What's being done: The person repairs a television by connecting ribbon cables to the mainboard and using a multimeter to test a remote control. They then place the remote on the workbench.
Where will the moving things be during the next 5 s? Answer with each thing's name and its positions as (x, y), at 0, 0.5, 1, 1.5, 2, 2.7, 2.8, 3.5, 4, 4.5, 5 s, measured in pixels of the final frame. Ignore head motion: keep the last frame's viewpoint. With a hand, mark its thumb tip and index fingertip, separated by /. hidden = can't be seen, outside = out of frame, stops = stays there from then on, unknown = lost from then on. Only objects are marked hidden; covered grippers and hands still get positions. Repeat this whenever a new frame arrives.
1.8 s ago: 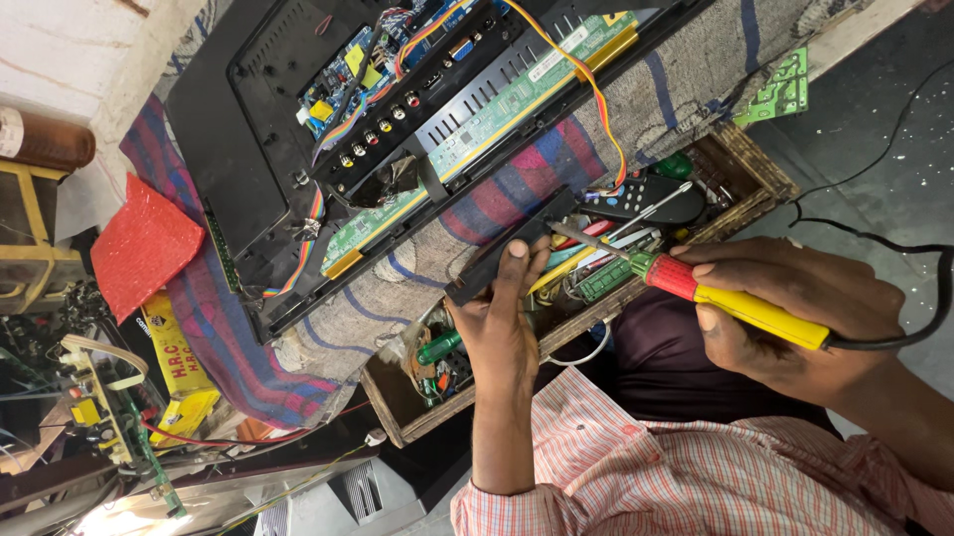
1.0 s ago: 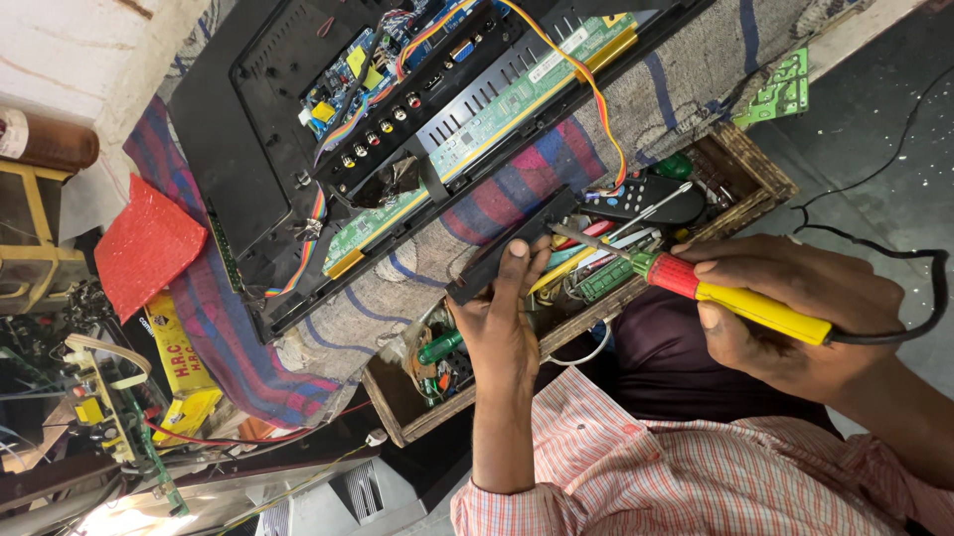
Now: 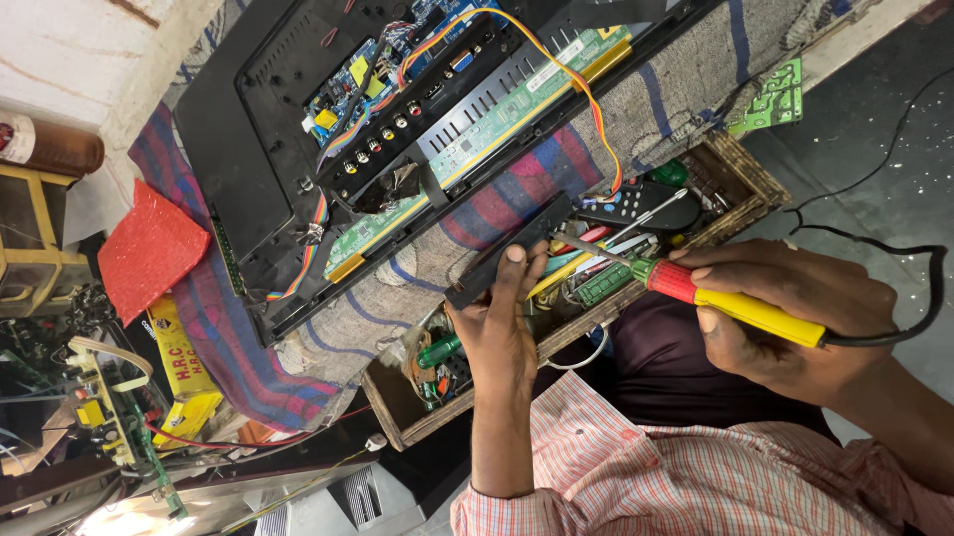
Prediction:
yellow and red soldering iron: (686, 287) (692, 282) (694, 276) (690, 276) (690, 269) stops
right hand: (696, 310)/(702, 275) (703, 302)/(713, 269) (708, 296)/(715, 256) (699, 292)/(707, 256) (705, 287)/(710, 251) (706, 284)/(710, 245) (706, 284)/(712, 244) stops

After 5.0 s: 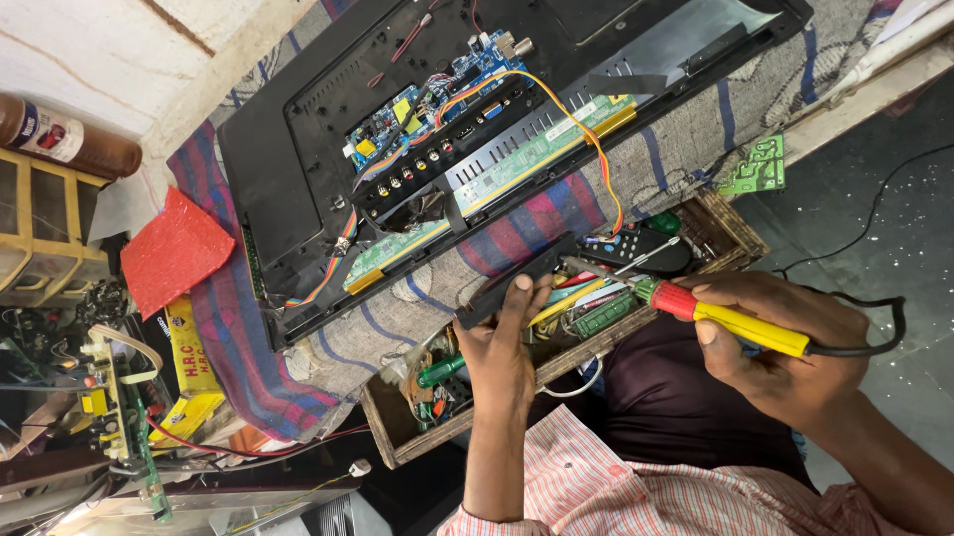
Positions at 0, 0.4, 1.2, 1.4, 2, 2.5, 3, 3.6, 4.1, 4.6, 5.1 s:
yellow and red soldering iron: (684, 304) (685, 307) (691, 306) (686, 305) (681, 307) (675, 307) (670, 309) (664, 314) (663, 317) (671, 306) (696, 288)
right hand: (700, 321)/(707, 286) (699, 326)/(707, 291) (706, 326)/(712, 291) (702, 324)/(709, 289) (696, 325)/(703, 290) (691, 324)/(699, 286) (686, 326)/(693, 288) (680, 332)/(683, 292) (678, 339)/(681, 297) (687, 322)/(690, 287) (718, 307)/(723, 271)

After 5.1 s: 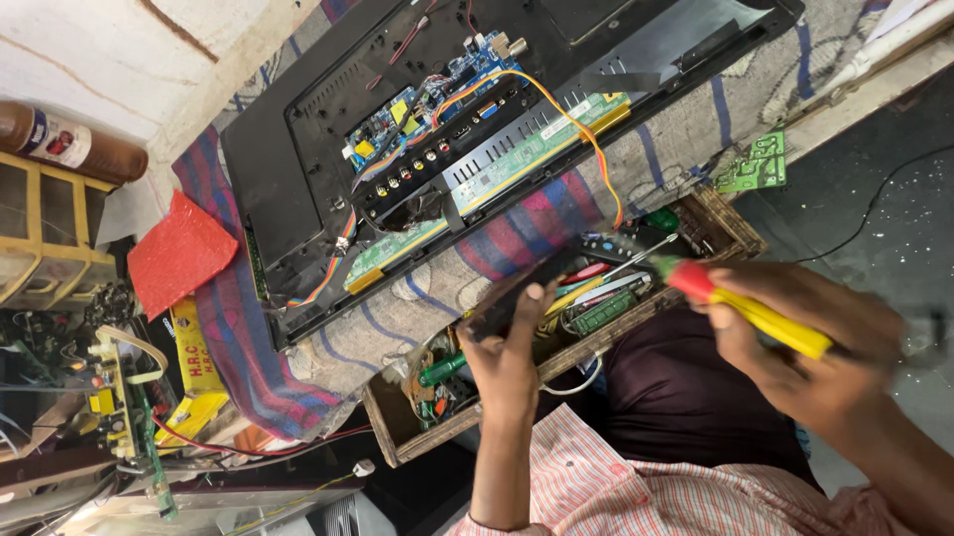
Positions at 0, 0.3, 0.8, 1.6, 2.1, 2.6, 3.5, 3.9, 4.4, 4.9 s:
yellow and red soldering iron: (701, 284) (719, 312) (682, 304) (674, 306) (672, 304) (669, 304) (656, 327) (653, 331) (674, 318) (675, 313)
right hand: (722, 303)/(727, 267) (739, 321)/(748, 288) (697, 316)/(705, 281) (686, 323)/(689, 283) (685, 319)/(692, 284) (684, 320)/(688, 285) (669, 350)/(659, 301) (668, 361)/(657, 311) (682, 334)/(679, 289) (684, 329)/(682, 286)

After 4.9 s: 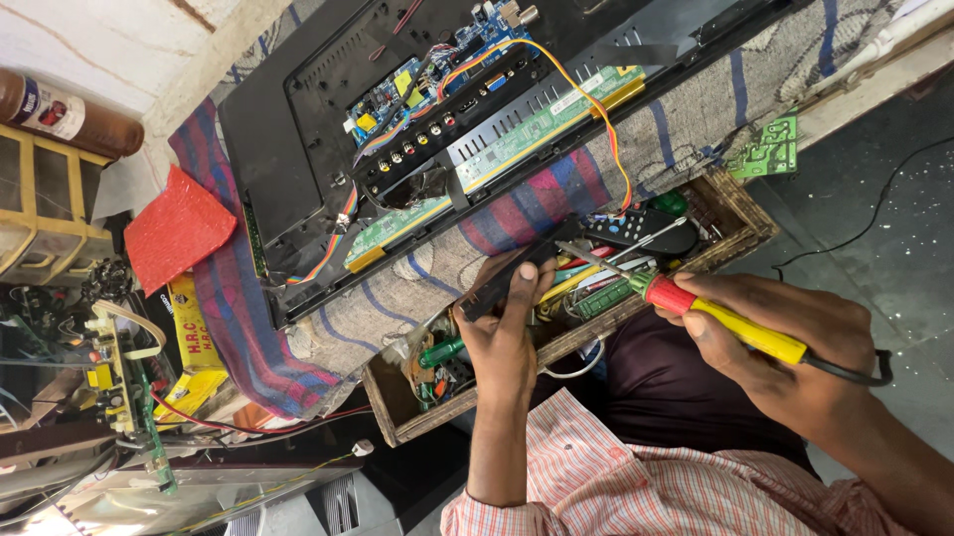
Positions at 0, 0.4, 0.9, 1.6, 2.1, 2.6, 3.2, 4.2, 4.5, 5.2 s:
yellow and red soldering iron: (681, 301) (713, 291) (693, 303) (693, 299) (692, 294) (688, 291) (685, 288) (684, 291) (730, 306) (682, 307)
right hand: (690, 318)/(689, 273) (721, 306)/(722, 265) (703, 313)/(701, 271) (701, 308)/(696, 270) (702, 306)/(692, 267) (698, 301)/(688, 265) (698, 298)/(685, 266) (697, 299)/(685, 268) (744, 305)/(738, 271) (690, 316)/(689, 278)

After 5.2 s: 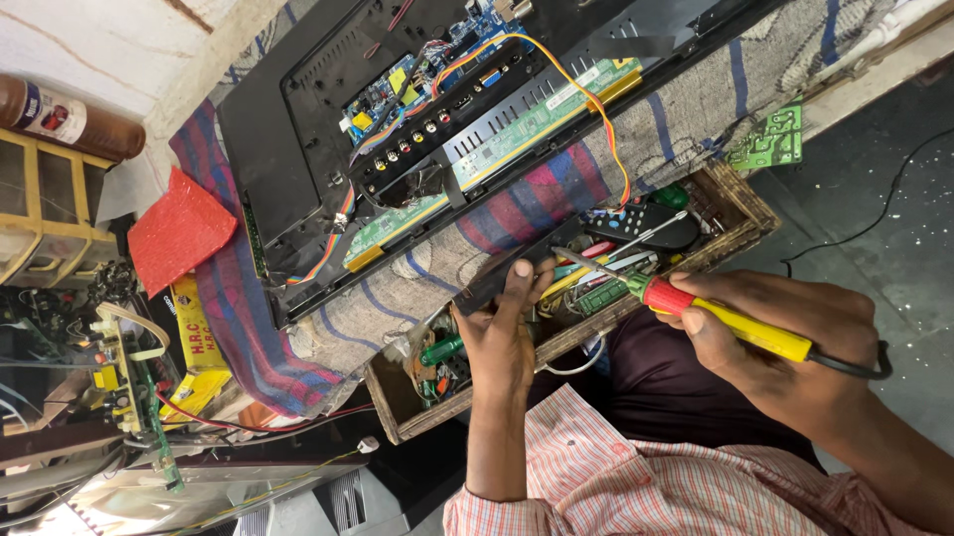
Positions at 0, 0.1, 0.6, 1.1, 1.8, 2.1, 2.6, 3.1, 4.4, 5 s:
yellow and red soldering iron: (680, 302) (679, 303) (674, 303) (668, 303) (664, 303) (676, 305) (669, 308) (665, 310) (663, 303) (659, 297)
right hand: (687, 311)/(686, 273) (686, 309)/(687, 273) (679, 316)/(679, 277) (672, 316)/(672, 278) (670, 320)/(663, 275) (685, 323)/(680, 280) (677, 326)/(670, 286) (674, 331)/(663, 291) (669, 320)/(659, 283) (666, 318)/(655, 279)

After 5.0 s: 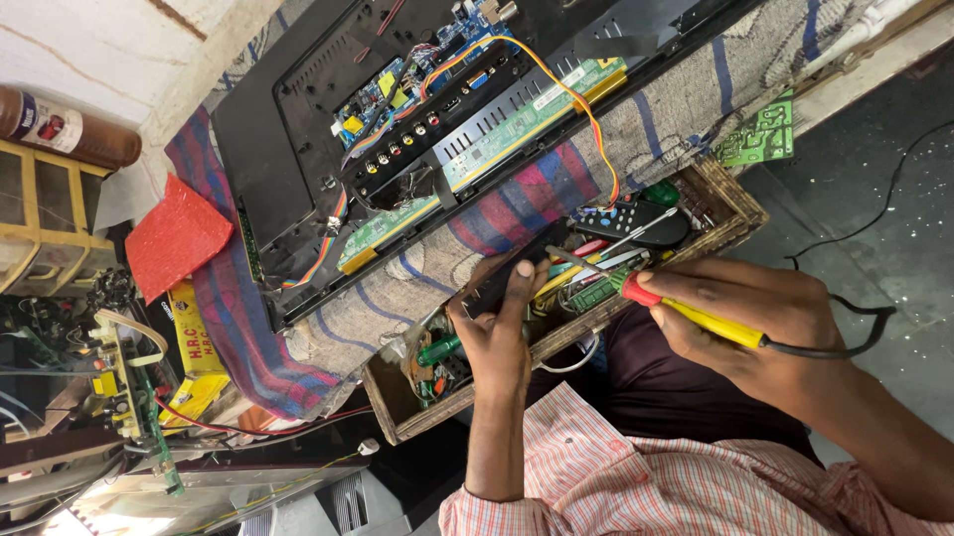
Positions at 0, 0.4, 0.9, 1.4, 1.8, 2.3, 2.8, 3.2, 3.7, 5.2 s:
yellow and red soldering iron: (651, 295) (698, 291) (669, 302) (667, 304) (663, 306) (660, 300) (658, 300) (656, 298) (655, 297) (691, 300)
right hand: (659, 315)/(647, 276) (698, 304)/(692, 262) (679, 322)/(668, 281) (677, 324)/(665, 283) (673, 327)/(661, 291) (668, 322)/(657, 285) (666, 322)/(652, 284) (666, 321)/(651, 281) (665, 321)/(648, 280) (702, 317)/(691, 274)

